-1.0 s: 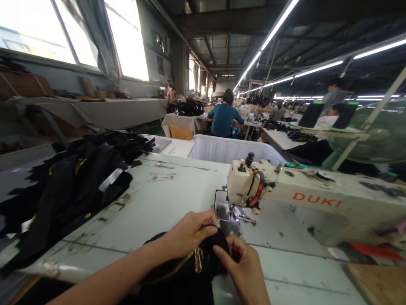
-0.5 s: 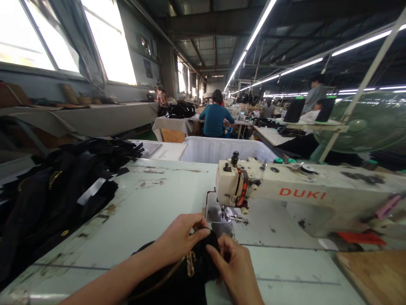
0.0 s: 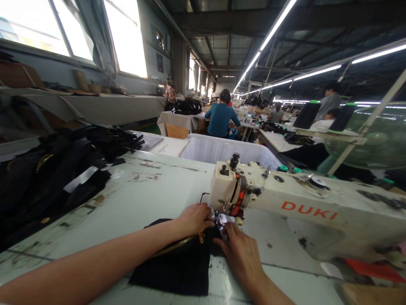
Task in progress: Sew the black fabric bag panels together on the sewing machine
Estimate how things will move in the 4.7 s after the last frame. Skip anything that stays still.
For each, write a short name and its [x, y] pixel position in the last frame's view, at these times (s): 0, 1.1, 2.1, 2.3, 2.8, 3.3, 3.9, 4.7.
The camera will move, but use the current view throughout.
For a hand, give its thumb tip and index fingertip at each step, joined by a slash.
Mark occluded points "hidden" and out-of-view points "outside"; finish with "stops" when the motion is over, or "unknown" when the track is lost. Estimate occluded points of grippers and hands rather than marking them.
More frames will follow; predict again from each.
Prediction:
black zippered fabric bag piece: [176, 261] [169, 222] [171, 216] [173, 216] [175, 214] [175, 214] [177, 210] [179, 213]
left hand: [214, 224]/[209, 220] [210, 263]/[218, 230] [211, 249]/[215, 230] [213, 246]/[215, 229] [214, 234]/[212, 236] [215, 228]/[215, 228] [215, 225]/[215, 225] [212, 237]/[215, 239]
right hand: [220, 236]/[219, 232] [219, 237]/[212, 229] [226, 236]/[216, 226] [233, 233]/[225, 230] [223, 237]/[220, 231] [223, 235]/[219, 238] [225, 238]/[218, 236] [229, 239]/[222, 231]

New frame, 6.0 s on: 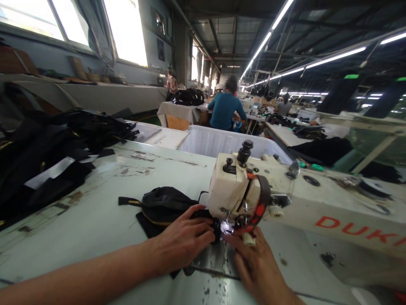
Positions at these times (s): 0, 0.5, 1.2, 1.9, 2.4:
black zippered fabric bag piece: [167, 210] [169, 208] [169, 204] [157, 202] [104, 216]
left hand: [211, 240]/[216, 243] [212, 240]/[213, 245] [213, 229]/[214, 234] [196, 246]/[206, 210] [84, 205]/[118, 206]
right hand: [241, 249]/[225, 238] [233, 251]/[215, 238] [236, 251]/[219, 235] [236, 252]/[220, 241] outside/[165, 287]

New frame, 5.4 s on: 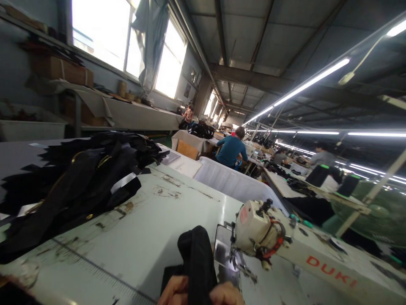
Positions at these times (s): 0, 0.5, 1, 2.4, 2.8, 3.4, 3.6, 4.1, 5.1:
black zippered fabric bag piece: hidden hidden [207, 283] [210, 293] [201, 294] [202, 301] [200, 301] outside [192, 287]

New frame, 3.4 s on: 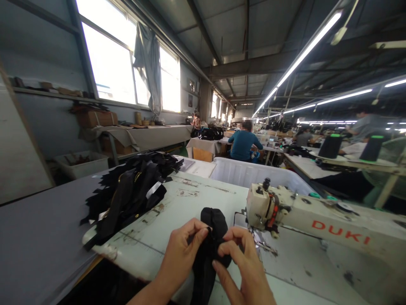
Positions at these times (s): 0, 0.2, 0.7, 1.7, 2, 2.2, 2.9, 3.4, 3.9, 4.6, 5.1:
black zippered fabric bag piece: [209, 248] [209, 250] [218, 261] [215, 256] [217, 259] [219, 258] [215, 228] [216, 224] stops
left hand: [209, 229]/[209, 240] [209, 231]/[210, 240] [211, 242]/[212, 251] [252, 245]/[247, 246] [250, 241]/[247, 243] [249, 241]/[247, 242] [241, 244]/[247, 246] [245, 247]/[250, 249] [240, 246]/[250, 245] [244, 243]/[250, 246] [242, 243]/[250, 245]
right hand: [223, 258]/[219, 256] [215, 262]/[216, 254] [238, 270]/[248, 250] [242, 255]/[245, 265] [250, 264]/[251, 257] [247, 259]/[248, 247] [249, 255]/[247, 248] [252, 253]/[248, 244] [252, 257]/[251, 245] [252, 257]/[252, 244] [264, 247]/[260, 248]

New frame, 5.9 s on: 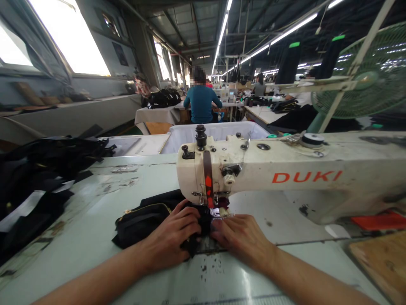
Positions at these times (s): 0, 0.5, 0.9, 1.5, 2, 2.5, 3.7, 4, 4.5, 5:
left hand: [198, 237]/[203, 236] [198, 238]/[200, 239] [195, 230]/[202, 229] [195, 234]/[198, 233] [190, 237]/[196, 237] [194, 237]/[196, 237] [196, 238]/[202, 241] [196, 241]/[204, 238] [192, 236]/[203, 236] [188, 236]/[203, 232]
right hand: [214, 231]/[216, 231] [212, 233]/[212, 239] [211, 234]/[207, 235] [208, 237]/[213, 233] [207, 237]/[216, 238] [208, 237]/[213, 235] [210, 239]/[214, 233] [214, 235]/[207, 230] [216, 240]/[205, 232] [215, 232]/[212, 228]

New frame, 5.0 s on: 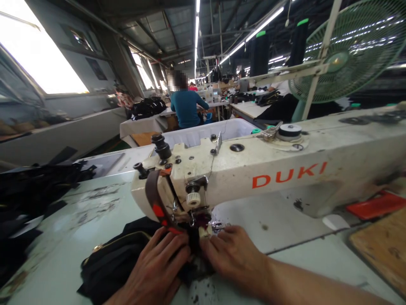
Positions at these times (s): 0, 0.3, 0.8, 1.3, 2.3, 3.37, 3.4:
left hand: [174, 263]/[192, 254] [176, 257]/[191, 250] [174, 260]/[192, 255] [174, 267]/[196, 259] [196, 279]/[194, 256] [172, 248]/[196, 243] [173, 247]/[196, 243]
right hand: [206, 249]/[203, 245] [203, 241]/[213, 241] [205, 237]/[208, 239] [209, 237]/[209, 241] [209, 261]/[202, 261] [207, 266]/[203, 264] [207, 266]/[202, 263]

